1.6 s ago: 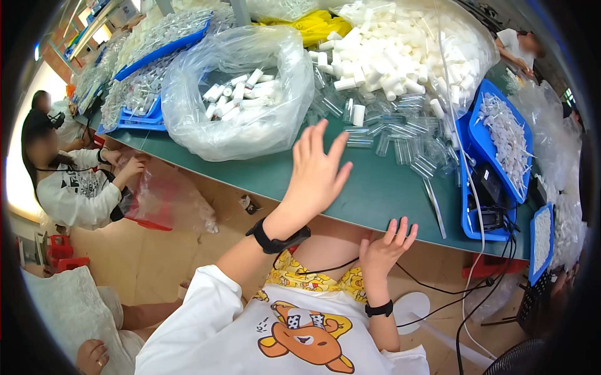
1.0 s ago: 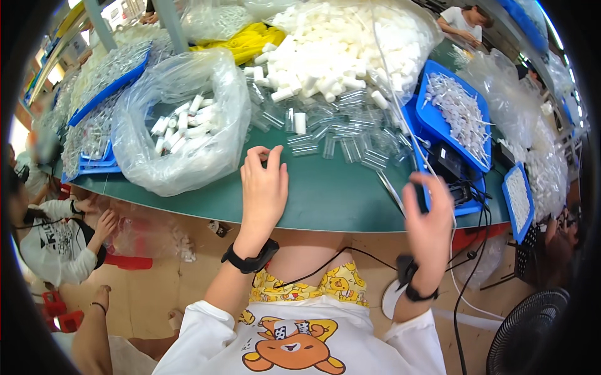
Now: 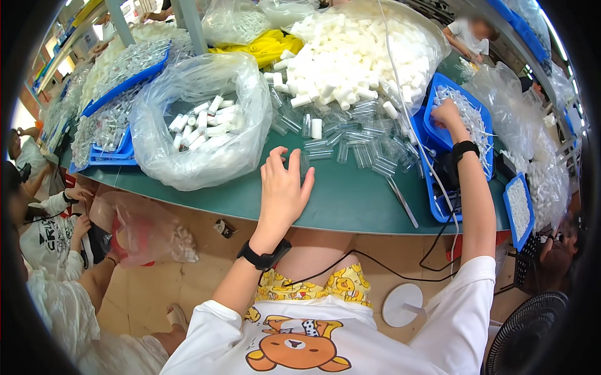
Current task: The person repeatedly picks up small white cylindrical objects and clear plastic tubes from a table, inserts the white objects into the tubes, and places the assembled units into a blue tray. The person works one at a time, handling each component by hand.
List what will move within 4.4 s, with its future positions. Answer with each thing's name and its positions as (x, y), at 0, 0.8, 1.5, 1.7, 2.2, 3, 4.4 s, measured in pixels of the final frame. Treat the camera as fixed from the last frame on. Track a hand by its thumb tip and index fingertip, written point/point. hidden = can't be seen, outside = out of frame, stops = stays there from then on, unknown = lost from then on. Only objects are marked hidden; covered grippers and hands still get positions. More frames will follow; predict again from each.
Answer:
gray cap with white stem and red wire: hidden (460, 114) (409, 245) (409, 248) (391, 252) (356, 248) (346, 262)
white cylinder: hidden hidden hidden (338, 81) (335, 237) (332, 267) (334, 262)
left hand: (309, 170)/(297, 151) (327, 154)/(326, 135) (337, 89)/(324, 83) (347, 85)/(333, 78) (334, 242)/(327, 223) (324, 275)/(327, 261) (332, 269)/(334, 253)
right hand: (435, 112)/(438, 114) (465, 122)/(452, 105) (407, 256)/(404, 232) (406, 257)/(405, 233) (396, 253)/(388, 237) (357, 259)/(357, 237) (333, 278)/(344, 253)

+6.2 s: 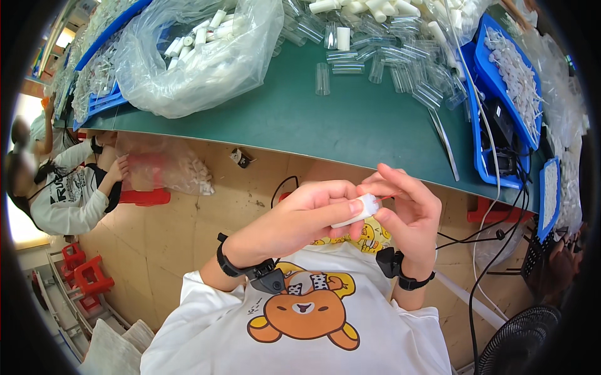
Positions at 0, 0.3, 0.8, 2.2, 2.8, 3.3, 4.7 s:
gray cap with white stem and red wire: (373, 203) (374, 206) (387, 213) (475, 200) (433, 210) (412, 215) (389, 229)
white cylinder: (352, 212) (354, 209) (361, 212) (441, 191) (402, 209) (383, 207) (369, 229)
clear plastic tube: (322, 79) (322, 79) (322, 79) (355, 183) (366, 207) (366, 204) (365, 229)
left hand: (360, 201)/(365, 215) (361, 195)/(357, 200) (360, 214)/(358, 184) (348, 211)/(357, 162) (374, 228)/(369, 198) (373, 225)/(361, 201) (362, 244)/(371, 216)
right hand: (370, 216)/(375, 168) (367, 224)/(381, 166) (365, 225)/(373, 196) (435, 200)/(451, 175) (392, 216)/(406, 192) (376, 219)/(389, 197) (365, 253)/(371, 221)

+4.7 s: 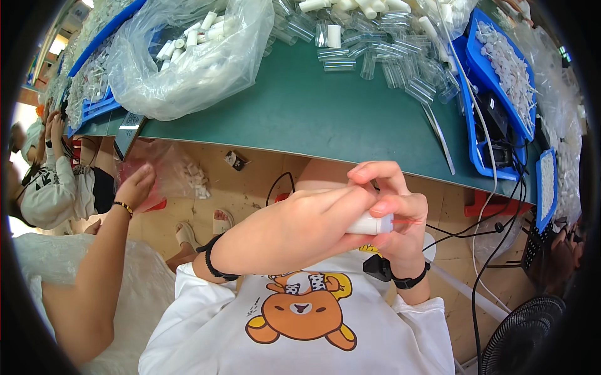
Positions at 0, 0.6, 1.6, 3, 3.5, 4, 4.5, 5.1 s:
gray cap with white stem and red wire: (386, 223) (384, 221) (387, 225) (385, 254) (381, 254) (378, 247) (380, 240) (375, 237)
white cylinder: (365, 224) (364, 223) (361, 230) (356, 255) (357, 259) (358, 253) (352, 243) (351, 248)
clear plastic tube: (362, 224) (363, 223) (362, 228) (362, 252) (364, 255) (366, 249) (362, 237) (360, 243)
left hand: (359, 240)/(367, 211) (364, 238)/(353, 216) (378, 249)/(374, 219) (363, 279)/(373, 243) (365, 273)/(367, 239) (367, 267)/(364, 235) (367, 263)/(373, 230) (367, 266)/(367, 229)
right hand: (363, 249)/(367, 216) (386, 231)/(390, 213) (395, 228)/(395, 210) (385, 263)/(393, 250) (391, 260)/(391, 246) (391, 252)/(391, 239) (390, 249)/(392, 233) (383, 246)/(390, 239)

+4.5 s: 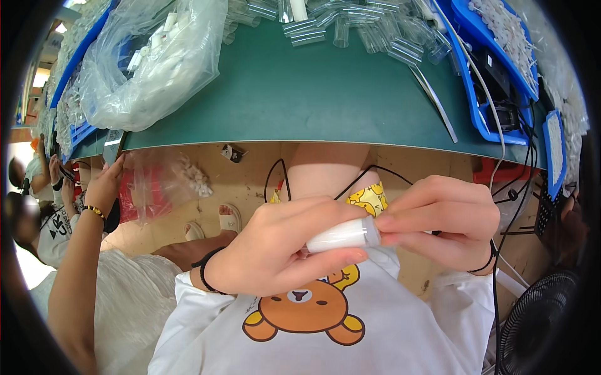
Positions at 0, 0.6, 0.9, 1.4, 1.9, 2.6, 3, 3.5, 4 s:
gray cap with white stem and red wire: (371, 232) (366, 228) (361, 216) (362, 214) (355, 221) (357, 206) (360, 207) (347, 213) hidden
white cylinder: (338, 237) (340, 242) (340, 234) (332, 229) (331, 237) (343, 220) (339, 222) (323, 237) (321, 230)
clear plastic tube: (338, 237) (340, 242) (340, 234) (332, 229) (331, 237) (343, 220) (339, 222) (323, 237) (321, 230)
left hand: (358, 258)/(363, 220) (361, 260)/(356, 218) (362, 246)/(351, 209) (358, 249)/(355, 212) (357, 249)/(349, 213) (323, 213)/(357, 243) (339, 220)/(360, 227) (330, 193)/(354, 242) (335, 183)/(323, 226)
right hand: (384, 240)/(383, 223) (376, 237)/(383, 229) (374, 220)/(379, 213) (376, 237)/(373, 217) (375, 245)/(365, 222) (437, 226)/(383, 184) (333, 256)/(363, 200) (314, 230)/(350, 205) (329, 228)/(346, 217)

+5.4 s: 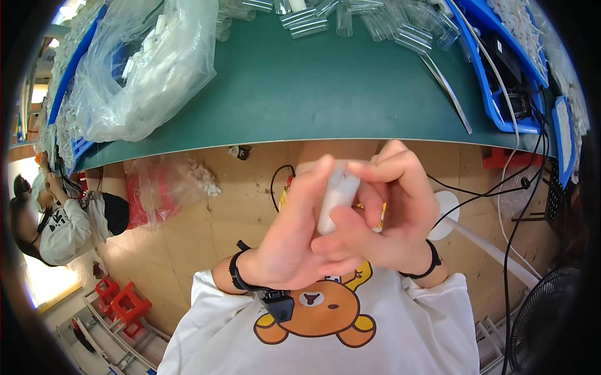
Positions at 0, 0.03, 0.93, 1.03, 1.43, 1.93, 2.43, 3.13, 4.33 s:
gray cap with white stem and red wire: (344, 176) (342, 173) (154, 89) (108, 79) hidden hidden hidden hidden hidden
white cylinder: (335, 204) (334, 203) (166, 112) (119, 89) hidden hidden hidden hidden hidden
clear plastic tube: (335, 204) (334, 203) (166, 112) (119, 89) hidden hidden hidden hidden hidden
white cylinder: hidden hidden hidden hidden hidden hidden hidden (348, 70) (350, 82)
left hand: (311, 155)/(360, 222) (303, 152)/(361, 216) (137, 112)/(184, 69) (98, 96)/(137, 58) (138, 66)/(140, 44) (325, 60)/(326, 30) (326, 61)/(321, 39) (340, 62)/(356, 56) (351, 79)/(354, 67)
right hand: (325, 216)/(354, 172) (327, 218)/(355, 166) (361, 145)/(379, 109) (361, 142)/(379, 110) (359, 140)/(378, 111) (381, 147)/(381, 110) outside (354, 89)/(351, 51) outside

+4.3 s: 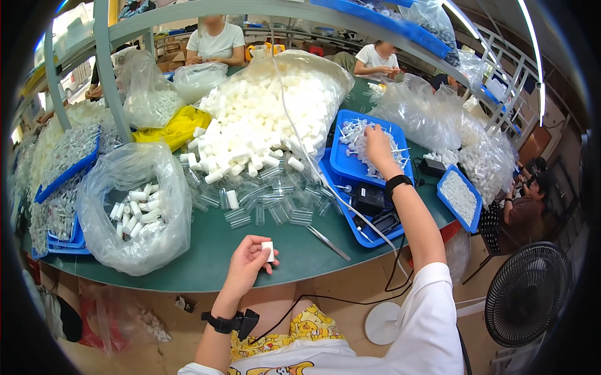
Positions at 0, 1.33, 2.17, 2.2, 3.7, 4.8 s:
gray cap with white stem and red wire: hidden (311, 288) (317, 277) (317, 276) (280, 265) (284, 266)
left hand: (268, 250)/(269, 241) (269, 254)/(264, 245) (270, 256)/(262, 243) (269, 255)/(262, 242) (277, 264)/(282, 242) (276, 261)/(279, 252)
right hand: (370, 139)/(366, 131) (315, 296)/(311, 281) (312, 284)/(316, 269) (313, 282)/(317, 267) (279, 274)/(279, 260) (281, 274)/(285, 260)

